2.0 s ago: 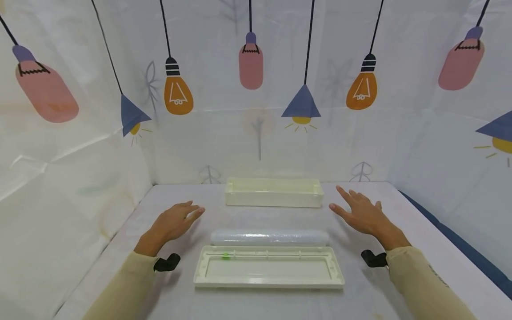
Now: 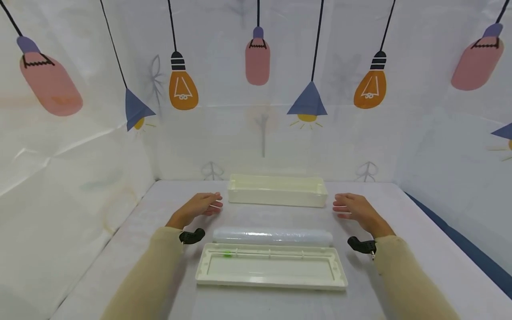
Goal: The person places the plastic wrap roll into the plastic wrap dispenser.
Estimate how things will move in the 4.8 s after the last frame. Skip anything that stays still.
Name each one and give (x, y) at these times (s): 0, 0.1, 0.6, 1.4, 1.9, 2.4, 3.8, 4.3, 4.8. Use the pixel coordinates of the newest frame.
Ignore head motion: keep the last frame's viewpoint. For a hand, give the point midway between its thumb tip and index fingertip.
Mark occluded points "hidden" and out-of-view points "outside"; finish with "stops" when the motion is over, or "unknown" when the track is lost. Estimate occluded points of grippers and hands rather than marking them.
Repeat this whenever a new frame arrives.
cream plastic wrap dispenser box: (278, 191) (278, 191) (278, 191) (278, 191) (278, 191) (280, 191) (274, 198) (271, 202) (272, 206)
left hand: (220, 199) (220, 197) (224, 194) (230, 188) (231, 187) (231, 186) (222, 196) (217, 201) (217, 203)
right hand: (339, 198) (337, 197) (333, 196) (330, 196) (330, 197) (332, 196) (330, 201) (327, 202) (329, 208)

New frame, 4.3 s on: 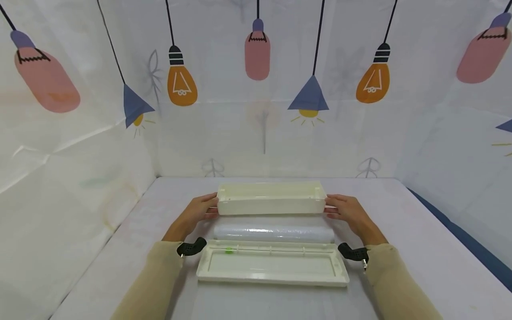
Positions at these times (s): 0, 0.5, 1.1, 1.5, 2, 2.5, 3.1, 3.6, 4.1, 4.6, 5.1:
left hand: (217, 198) (217, 200) (216, 205) (216, 206) (214, 215) (211, 222) (214, 229) stops
right hand: (329, 199) (331, 205) (331, 208) (332, 211) (335, 217) (335, 224) (336, 231) stops

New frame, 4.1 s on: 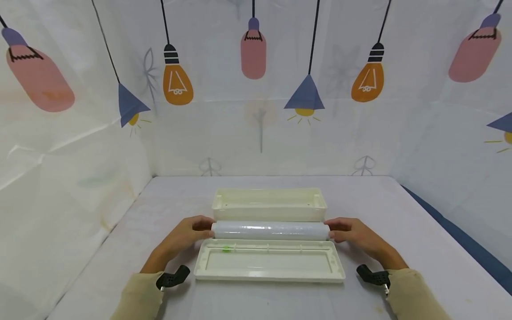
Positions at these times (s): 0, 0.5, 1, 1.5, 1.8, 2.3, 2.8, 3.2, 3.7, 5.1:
plastic wrap roll: (270, 230) (271, 231) (271, 229) (270, 226) (270, 225) (270, 222) (270, 219) (270, 216) (272, 213) (272, 194)
left hand: (214, 231) (214, 229) (214, 227) (213, 224) (214, 224) (214, 222) (214, 220) (213, 218) (214, 215) (213, 193)
right hand: (329, 232) (328, 232) (330, 232) (327, 228) (327, 227) (327, 223) (331, 216) (329, 213) (332, 210) (331, 194)

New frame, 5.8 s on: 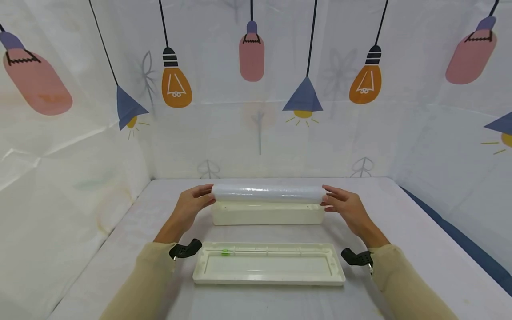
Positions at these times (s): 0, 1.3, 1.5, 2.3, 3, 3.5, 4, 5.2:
plastic wrap roll: (269, 193) (268, 192) (269, 193) (268, 199) (267, 199) (268, 199) (267, 199) (268, 203)
left hand: (212, 192) (214, 193) (214, 193) (211, 198) (212, 197) (214, 197) (214, 198) (210, 204)

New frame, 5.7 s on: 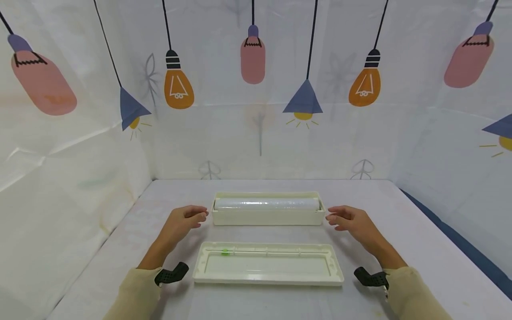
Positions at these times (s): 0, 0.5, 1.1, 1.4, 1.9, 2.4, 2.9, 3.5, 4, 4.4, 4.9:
cream dispenser lid with green cutter: (268, 263) (268, 263) (268, 263) (268, 264) (267, 260) (267, 257) (268, 251) (267, 244) (266, 240) (266, 235) (267, 232)
left hand: (204, 215) (205, 226) (206, 236) (208, 244) (210, 245) (211, 238) (211, 233) (210, 225) (208, 218) (206, 214) (207, 214)
right hand: (332, 216) (327, 236) (327, 250) (327, 249) (325, 243) (325, 241) (327, 234) (328, 229) (328, 228) (328, 224) (329, 221)

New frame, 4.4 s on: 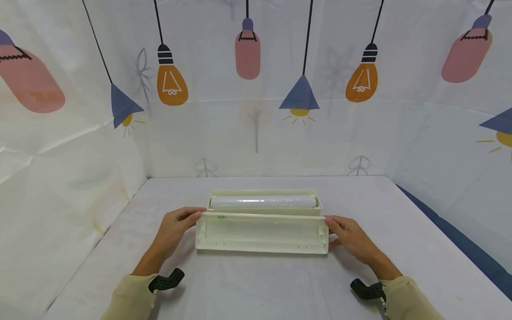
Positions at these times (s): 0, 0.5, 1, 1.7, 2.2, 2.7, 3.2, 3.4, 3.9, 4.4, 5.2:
cream dispenser lid with green cutter: (262, 234) (263, 231) (264, 229) (265, 224) (264, 215) (267, 206) (267, 201) (266, 199) (266, 194) stops
left hand: (202, 213) (202, 213) (203, 215) (202, 212) (199, 204) (201, 199) (201, 198) (200, 197) (201, 197) (202, 194) (207, 197)
right hand: (324, 222) (325, 219) (327, 217) (329, 211) (329, 205) (332, 197) (332, 191) (332, 191) (332, 187) (329, 189) (324, 196)

